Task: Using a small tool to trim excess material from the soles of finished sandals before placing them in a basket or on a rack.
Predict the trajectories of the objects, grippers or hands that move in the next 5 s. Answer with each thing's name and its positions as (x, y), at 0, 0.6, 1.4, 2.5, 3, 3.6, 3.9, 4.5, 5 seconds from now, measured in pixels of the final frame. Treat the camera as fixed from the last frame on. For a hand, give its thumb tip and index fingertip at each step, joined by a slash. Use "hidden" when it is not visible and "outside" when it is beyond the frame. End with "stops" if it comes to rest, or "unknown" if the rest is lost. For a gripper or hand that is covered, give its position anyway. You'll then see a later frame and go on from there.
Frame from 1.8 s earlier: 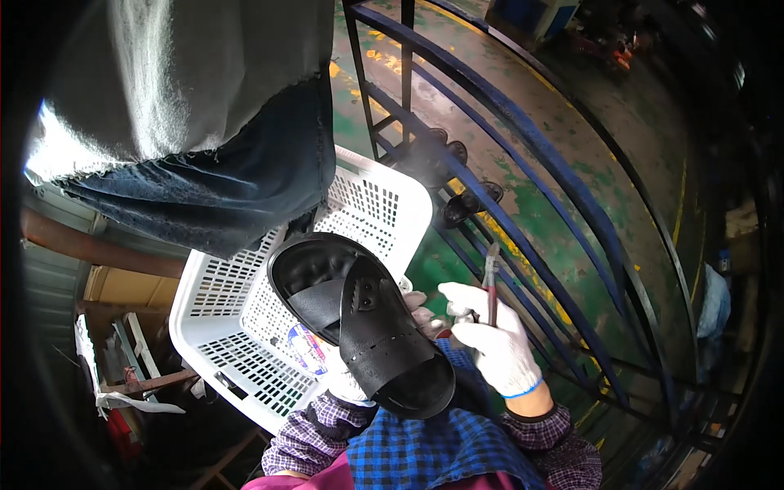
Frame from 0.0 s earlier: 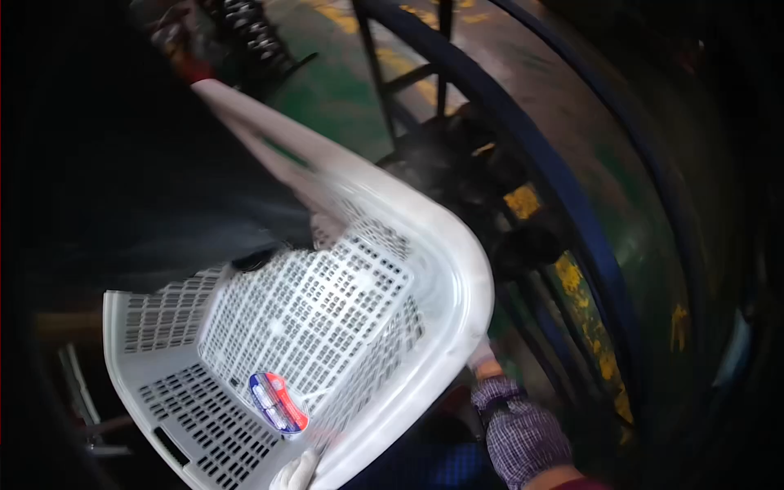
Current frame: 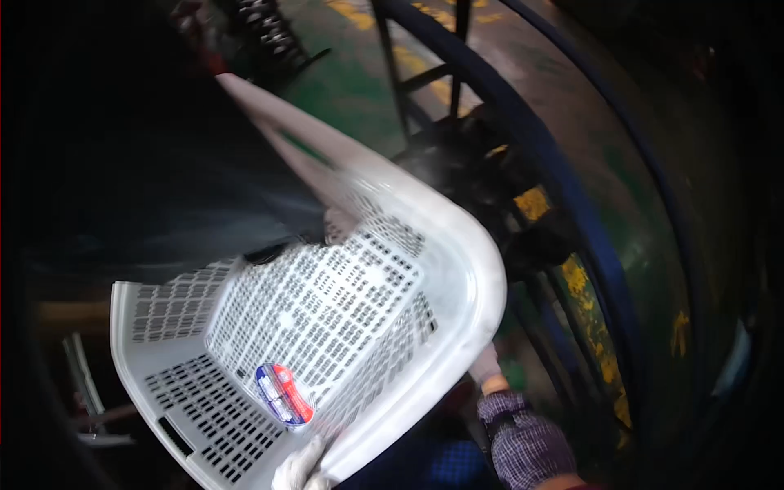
black sandal: (265, 254) (265, 254) (246, 279) hidden hidden hidden hidden hidden hidden
left hand: (319, 480)/(304, 457) (281, 242)/(261, 230) (294, 322)/(300, 313) outside unknown
right hand: (461, 338)/(470, 317) (507, 467)/(521, 456) (506, 468)/(514, 456) outside unknown

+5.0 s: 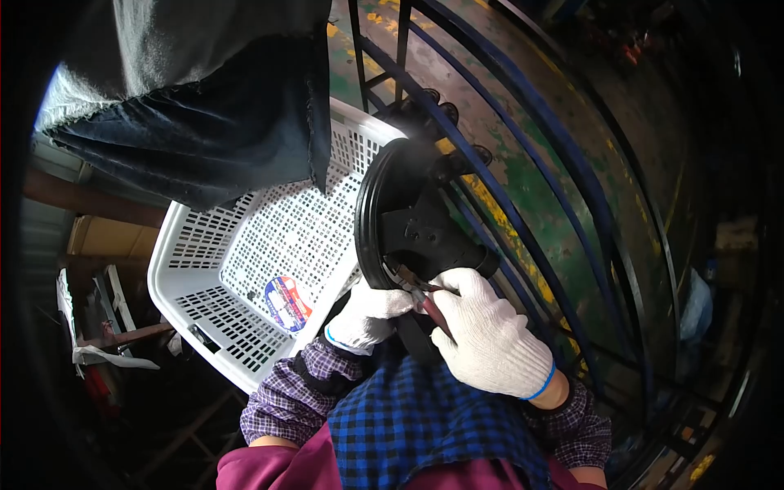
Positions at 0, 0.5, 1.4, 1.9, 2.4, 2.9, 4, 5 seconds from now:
red-handled cutting pliers: (420, 296) (418, 296) (497, 228) hidden hidden hidden (442, 303) (382, 323)
black sandal: (416, 239) (418, 246) (388, 227) (457, 233) (445, 279) (455, 202) hidden hidden
black sandal: hidden hidden (272, 201) (272, 201) (272, 201) (272, 201) (300, 229) (345, 344)
left hand: (404, 295)/(408, 274) (398, 305)/(418, 255) (353, 222)/(384, 190) (448, 302)/(416, 197) (365, 285)/(329, 240) (339, 318)/(333, 312) (286, 244)/(279, 243) (344, 321)/(347, 307)
right hand: (436, 333)/(437, 304) (411, 334)/(430, 321) (472, 251)/(461, 219) (481, 262)/(437, 263) (453, 292)/(441, 289) (447, 216)/(453, 217) (428, 307)/(423, 309) (400, 360)/(390, 317)

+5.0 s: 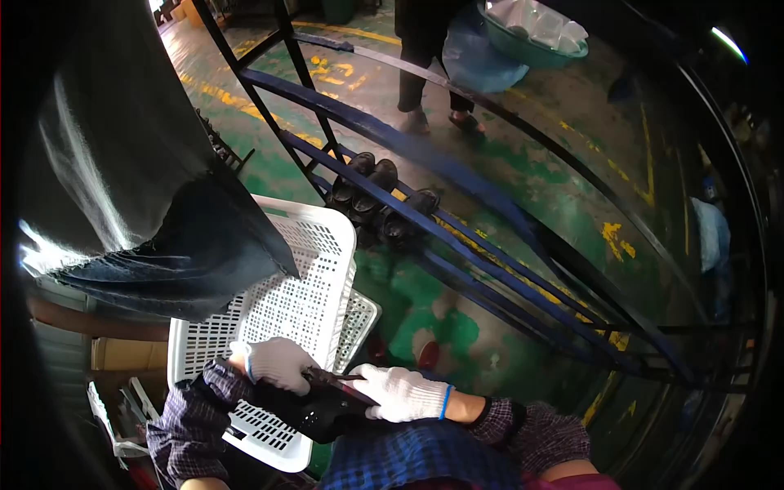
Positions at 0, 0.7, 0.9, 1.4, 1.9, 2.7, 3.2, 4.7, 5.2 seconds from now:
red-handled cutting pliers: (343, 385) (420, 334) (405, 347) (406, 319) hidden hidden (410, 254) (492, 297) (505, 316)
black sandal: (306, 407) (346, 333) (320, 344) (294, 320) (393, 280) (358, 305) (336, 257) outside outside
left hand: (306, 389)/(314, 377) (330, 367)/(360, 337) (319, 352)/(363, 325) (280, 320)/(305, 297) (408, 370)/(314, 284) (324, 375)/(345, 312) (312, 328)/(308, 278) outside outside
right hand: (368, 413)/(349, 379) (399, 386)/(392, 326) (389, 401)/(378, 341) (419, 362)/(400, 329) (385, 308)/(383, 283) (385, 325)/(383, 294) (375, 315)/(376, 277) (446, 327)/(463, 283) (456, 359)/(471, 320)

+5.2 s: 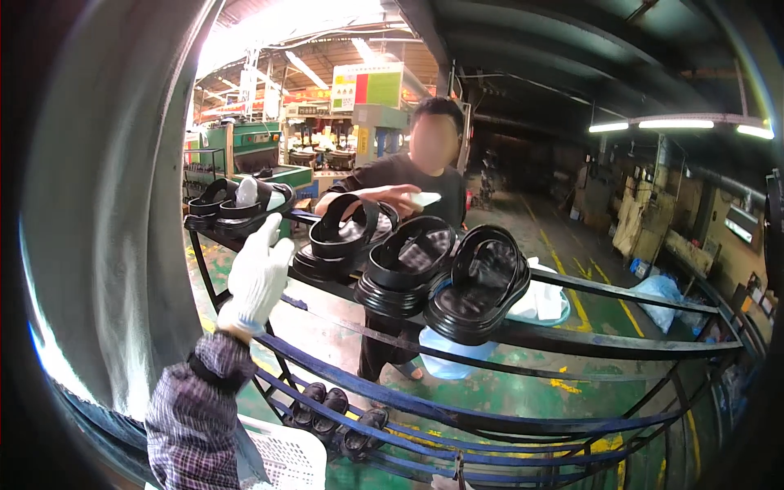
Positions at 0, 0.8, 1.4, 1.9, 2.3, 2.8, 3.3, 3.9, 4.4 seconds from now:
red-handled cutting pliers: (459, 470) (405, 477) (420, 486) (443, 482) (467, 477) (505, 466) (487, 474) outside outside
black sandal: hidden hidden hidden hidden hidden hidden hidden (240, 488) outside
left hand: (282, 245)/(273, 219) (325, 468)/(321, 447) (334, 429)/(319, 388) (386, 323)/(373, 270) (395, 333)/(382, 281) (414, 338)/(384, 252) (382, 418)/(384, 386) outside outside
right hand: outside/(437, 481) outside outside outside outside/(434, 484) outside/(457, 465) outside/(447, 478) outside outside

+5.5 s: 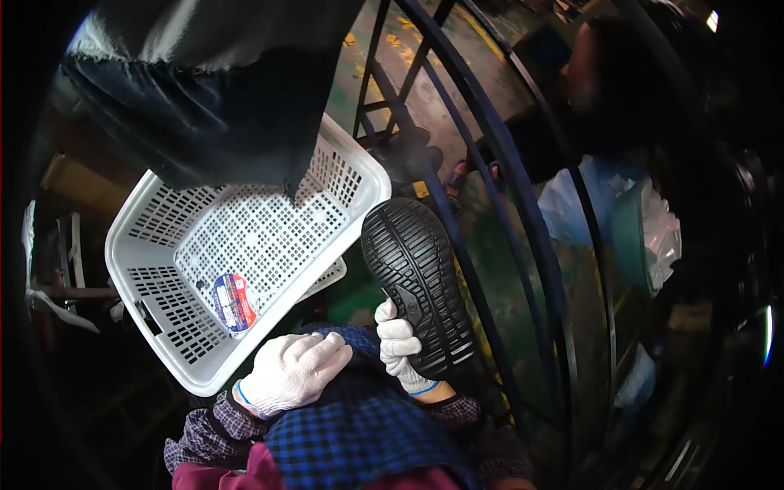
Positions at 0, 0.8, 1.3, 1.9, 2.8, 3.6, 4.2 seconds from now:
red-handled cutting pliers: hidden (482, 335) (395, 326) (380, 321) hidden (481, 294) (530, 364)
black sandal: (416, 285) (387, 300) (400, 260) (410, 250) (402, 289) (461, 204) outside
left hand: (326, 370)/(346, 352) (346, 310)/(379, 276) (368, 324)/(390, 275) (377, 327)/(392, 276) (347, 329)/(389, 286) (365, 314)/(349, 245) outside
right hand: (425, 308)/(390, 306) (416, 345)/(450, 287) (380, 378)/(388, 324) (369, 374)/(385, 317) (399, 396)/(396, 391) (402, 317)/(452, 246) (467, 375)/(511, 327)

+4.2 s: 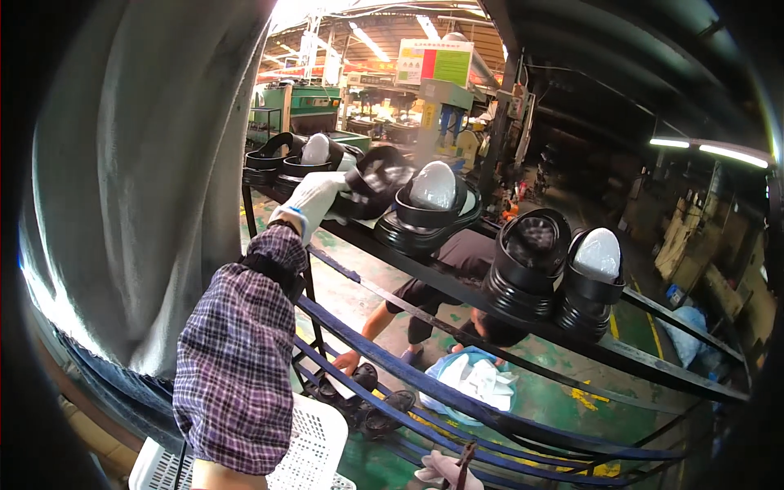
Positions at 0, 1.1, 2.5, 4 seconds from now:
red-handled cutting pliers: (466, 465) outside outside outside
left hand: (356, 180)/(364, 186) outside/(344, 456) (280, 489)/(266, 481) outside
right hand: outside/(432, 456) outside outside outside

